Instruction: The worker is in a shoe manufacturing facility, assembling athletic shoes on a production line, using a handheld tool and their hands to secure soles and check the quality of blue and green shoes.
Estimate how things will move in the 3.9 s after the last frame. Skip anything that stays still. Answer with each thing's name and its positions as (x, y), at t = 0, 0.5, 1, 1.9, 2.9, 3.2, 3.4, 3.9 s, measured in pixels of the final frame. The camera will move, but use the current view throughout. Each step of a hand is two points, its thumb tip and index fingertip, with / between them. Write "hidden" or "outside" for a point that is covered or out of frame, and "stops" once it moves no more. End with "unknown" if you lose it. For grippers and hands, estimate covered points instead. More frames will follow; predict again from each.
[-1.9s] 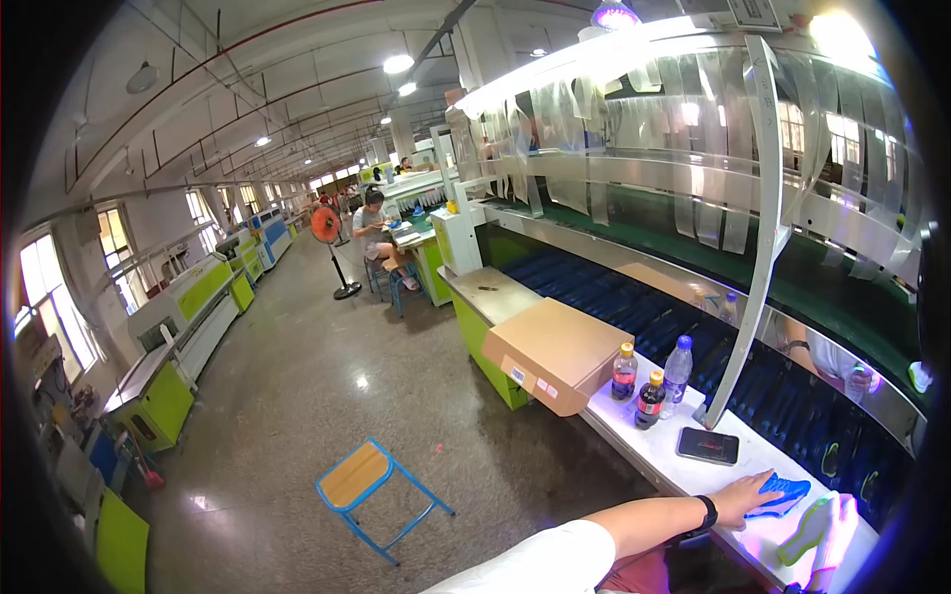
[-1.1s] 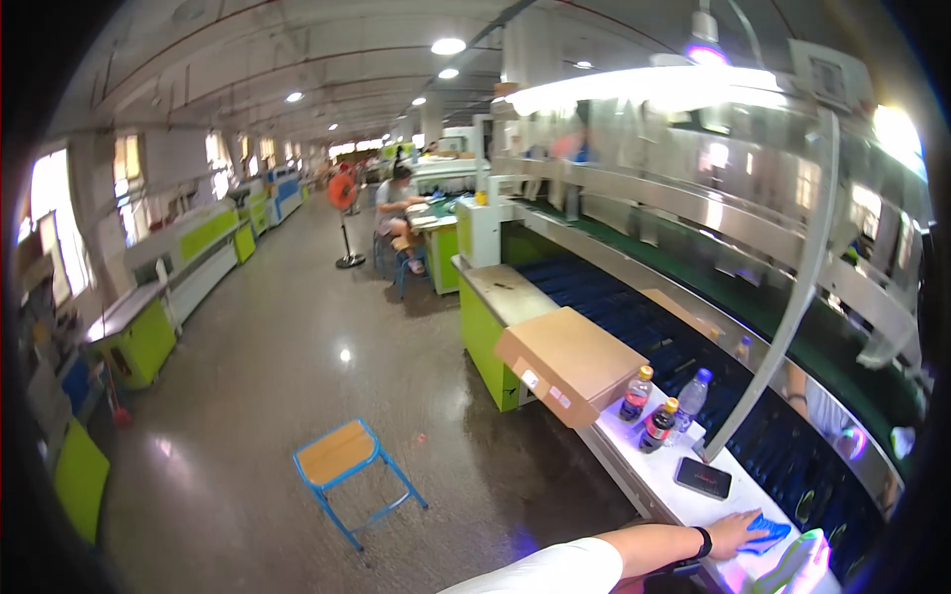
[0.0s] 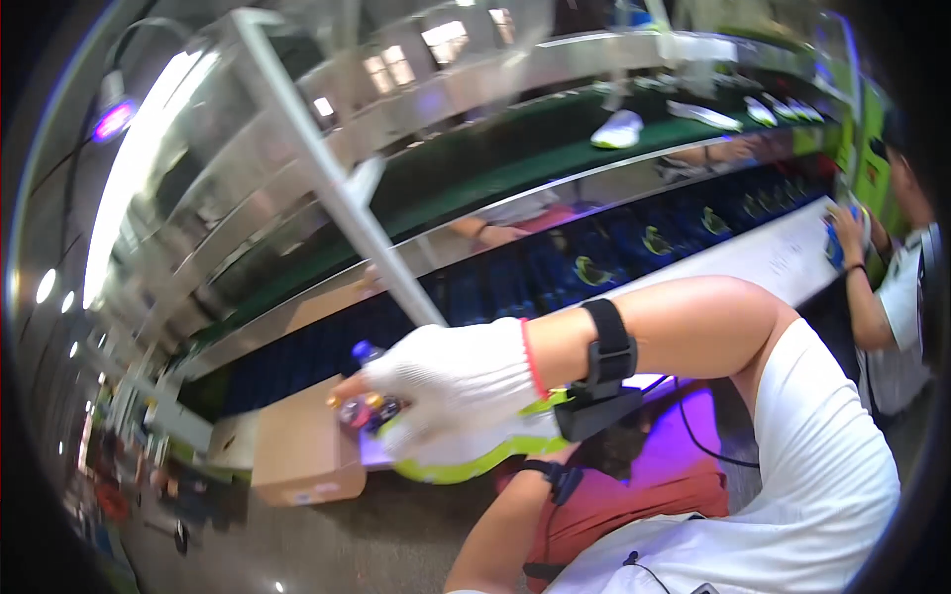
blue shoe upper: (595, 348) (605, 346) (612, 340) (614, 355) (610, 349) (609, 347) (608, 339) (593, 380)
white and green sole: (475, 450) (676, 338) (693, 351) (683, 349) hidden hidden hidden (594, 406)
left hand: (585, 398)/(583, 387) (605, 360)/(591, 331) (622, 330)/(602, 331) (617, 373)/(590, 352) (609, 416)/(591, 410) (584, 398)/(571, 388) (588, 385)/(578, 371) (571, 387)/(569, 372)
right hand: (397, 443)/(352, 392) (677, 334)/(671, 327) (693, 360)/(689, 349) (683, 355)/(692, 347) (632, 401)/(638, 384) (623, 373)/(603, 384) (617, 363)/(606, 378) (603, 423)/(613, 398)

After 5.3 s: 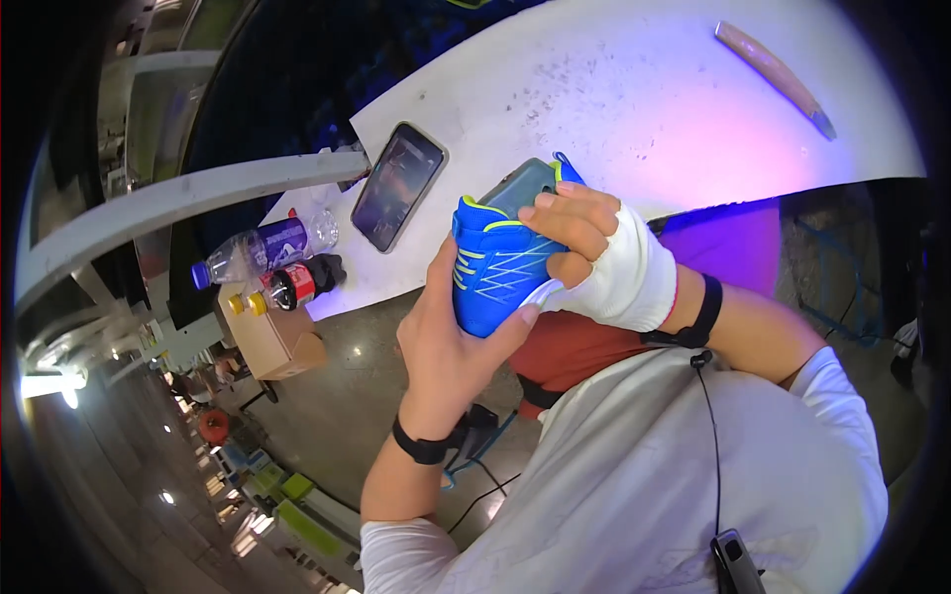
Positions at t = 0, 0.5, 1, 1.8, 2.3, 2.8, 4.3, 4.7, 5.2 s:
blue shoe upper: (502, 260) (662, 212) (733, 195) (546, 141) (529, 155) (700, 229) hidden hidden hidden
white and green sole: (544, 294) (702, 286) (753, 236) (608, 120) (566, 100) (713, 185) hidden hidden hidden
blue shoe upper: (433, 3) (433, 3) (433, 3) (433, 3) (433, 3) (433, 3) (433, 3) (411, 4) (637, 172)
left hand: (527, 313)/(453, 232) (648, 286)/(636, 243) (714, 255)/(694, 220) (613, 228)/(557, 101) (592, 199)/(521, 158) (723, 271)/(688, 167) (400, 33)/(372, 44) (405, 20)/(406, 25) (519, 135)/(510, 113)
right hand: (548, 276)/(560, 260) (684, 344)/(699, 228) (763, 258)/(757, 183) (603, 195)/(571, 65) (512, 50)/(502, 76) (803, 173)/(660, 68) unknown

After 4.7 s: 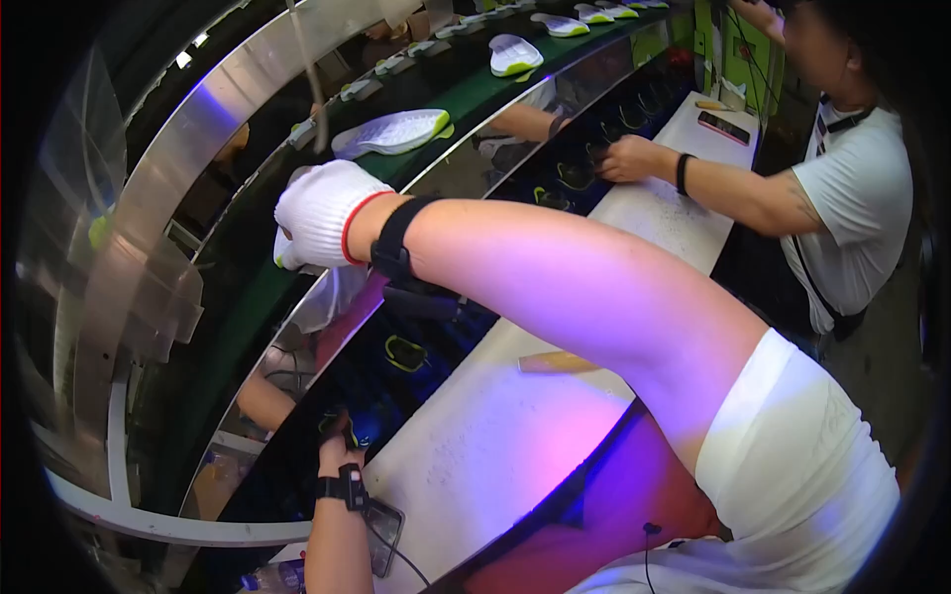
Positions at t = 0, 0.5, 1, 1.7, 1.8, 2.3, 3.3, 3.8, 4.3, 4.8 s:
blue shoe upper: (342, 426) (464, 512) (469, 517) (496, 534) (502, 533) (499, 543) (456, 574) (462, 544) (504, 518) (548, 485)
white and green sole: (287, 242) (314, 425) (569, 452) (531, 559) (538, 560) (530, 580) outside (488, 567) (543, 541) (564, 522)
left hand: (339, 415)/(340, 416) (434, 497)/(425, 483) (490, 498)/(460, 479) (542, 582)/(507, 577) (546, 580)/(513, 578) outside/(496, 573) outside/(435, 571) (497, 590)/(453, 554) (552, 540)/(515, 544) (580, 524)/(527, 531)
right hand: (295, 257)/(306, 238) (399, 470)/(370, 440) (580, 455)/(574, 431) (538, 563)/(543, 531) (545, 566)/(550, 534) (540, 585)/(546, 555) (503, 572)/(502, 554) (523, 568)/(507, 522) (537, 580)/(498, 536) (559, 554)/(538, 507)

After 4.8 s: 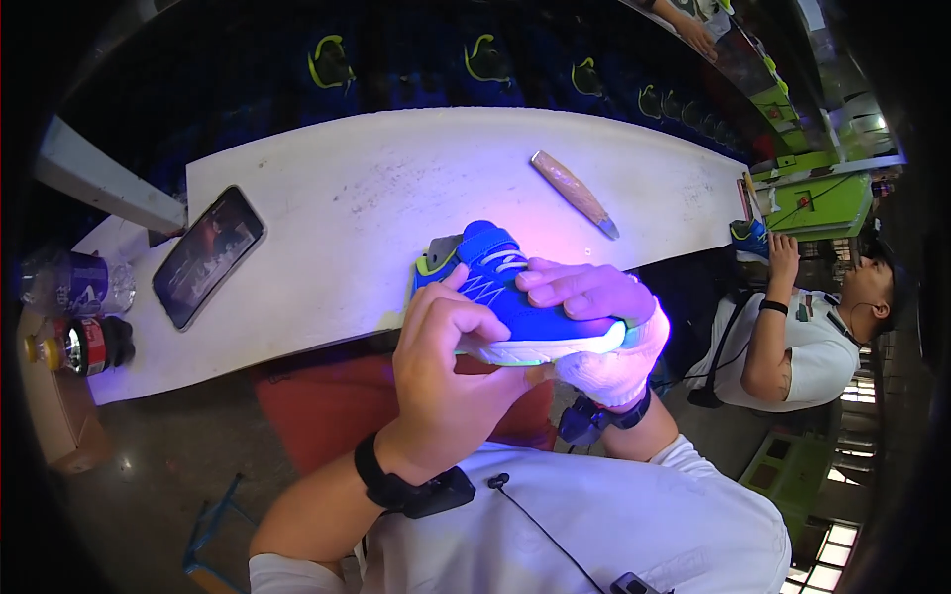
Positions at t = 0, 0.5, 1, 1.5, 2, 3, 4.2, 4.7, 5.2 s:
blue shoe upper: (513, 294) (479, 235) (425, 240) (404, 252) (437, 245) (576, 255) hidden hidden hidden
white and green sole: (542, 347) (494, 276) (489, 226) (459, 214) (487, 213) (588, 227) hidden hidden hidden
blue shoe upper: (330, 64) (330, 64) (330, 64) (330, 64) (330, 64) (330, 64) (330, 64) (330, 64) (291, 82)
left hand: (553, 362)/(499, 334) (437, 343)/(424, 250) (464, 315)/(412, 201) (453, 323)/(386, 215) (463, 313)/(402, 209) (553, 307)/(521, 202) unknown
right hand: (543, 387)/(561, 304) (578, 234)/(539, 238) (455, 278)/(442, 171) (426, 245)/(414, 191) (458, 224)/(436, 182) (645, 224)/(570, 151) unknown

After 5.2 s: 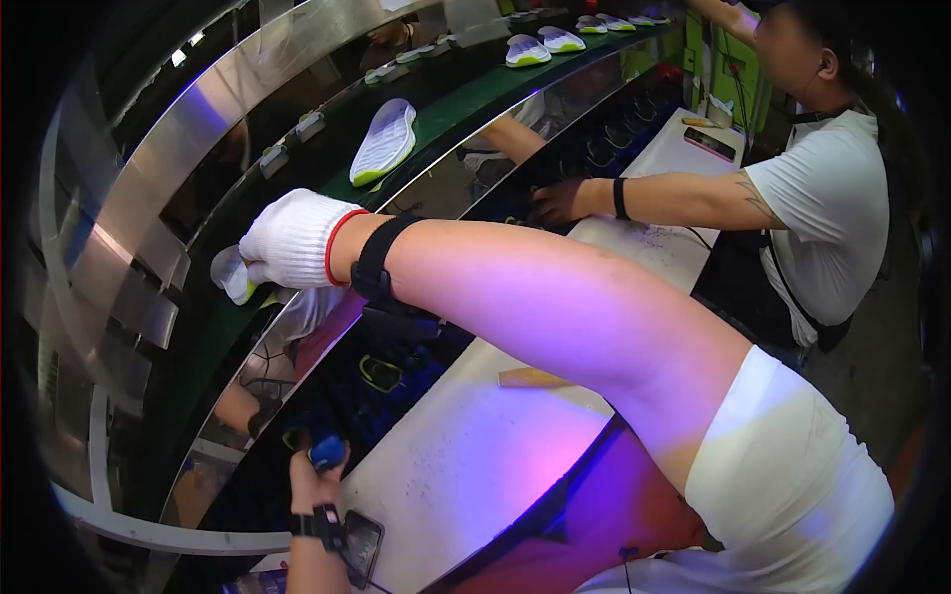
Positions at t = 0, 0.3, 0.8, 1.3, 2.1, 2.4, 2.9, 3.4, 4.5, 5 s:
blue shoe upper: (322, 450) (418, 506) (445, 468) (460, 538) (464, 554) (469, 563) (472, 567) (462, 576) (438, 575) (496, 521)
white and green sole: (233, 275) (172, 372) (517, 505) (532, 474) (504, 557) (513, 566) (514, 583) outside (481, 583) (550, 529)
left hand: (305, 450)/(315, 451) (381, 514)/(407, 502) (455, 465)/(431, 458) (465, 536)/(430, 509) (506, 566)/(477, 561) (516, 578)/(482, 577) (497, 590)/(469, 564) outside/(425, 591) (479, 593)/(415, 569) (531, 559)/(493, 527)
right hand: (238, 289)/(248, 274) (227, 338)/(224, 318) (518, 465)/(513, 438) (541, 460)/(542, 438) (522, 549)/(524, 524) (524, 573)/(529, 541) (519, 586)/(526, 558) (501, 591)/(490, 556) (484, 572)/(483, 560) (550, 565)/(518, 516)

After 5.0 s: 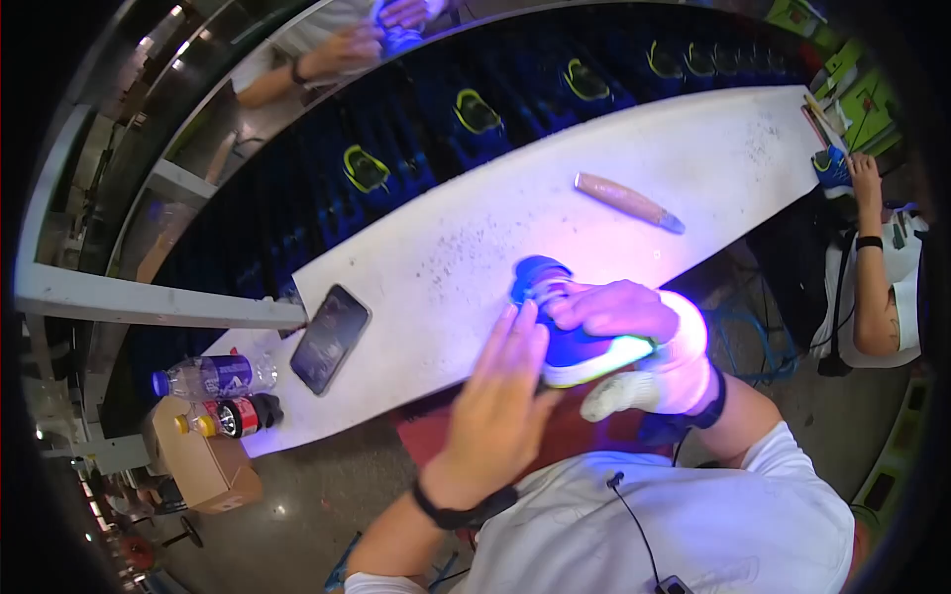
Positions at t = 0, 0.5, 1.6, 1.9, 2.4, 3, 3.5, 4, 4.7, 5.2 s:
blue shoe upper: (562, 315) (564, 331) (473, 272) (467, 292) (579, 258) (501, 341) hidden hidden hidden hidden
white and green sole: (600, 361) (609, 376) (521, 245) (521, 232) (587, 231) (528, 373) hidden hidden hidden hidden
blue shoe upper: (364, 169) (364, 169) (364, 169) (364, 169) (364, 169) (364, 169) (364, 169) (364, 169) (412, 198) (479, 257)
white and green sole: outside outside outside outside outside outside outside outside outside (597, 218)
left hand: (544, 395)/(533, 330) (604, 385)/(561, 372) (516, 325)/(477, 225) (509, 326)/(452, 283) (609, 306)/(533, 231) (514, 400)/(490, 324) (425, 435)/(336, 362) (335, 212)/(336, 220) (363, 218)/(411, 224) (493, 263)/(469, 242)
right hand: (577, 408)/(586, 321) (591, 427)/(587, 342) (517, 261)/(497, 201) (503, 165)/(486, 193) (617, 240)/(552, 192) (545, 369)/(529, 291) unknown

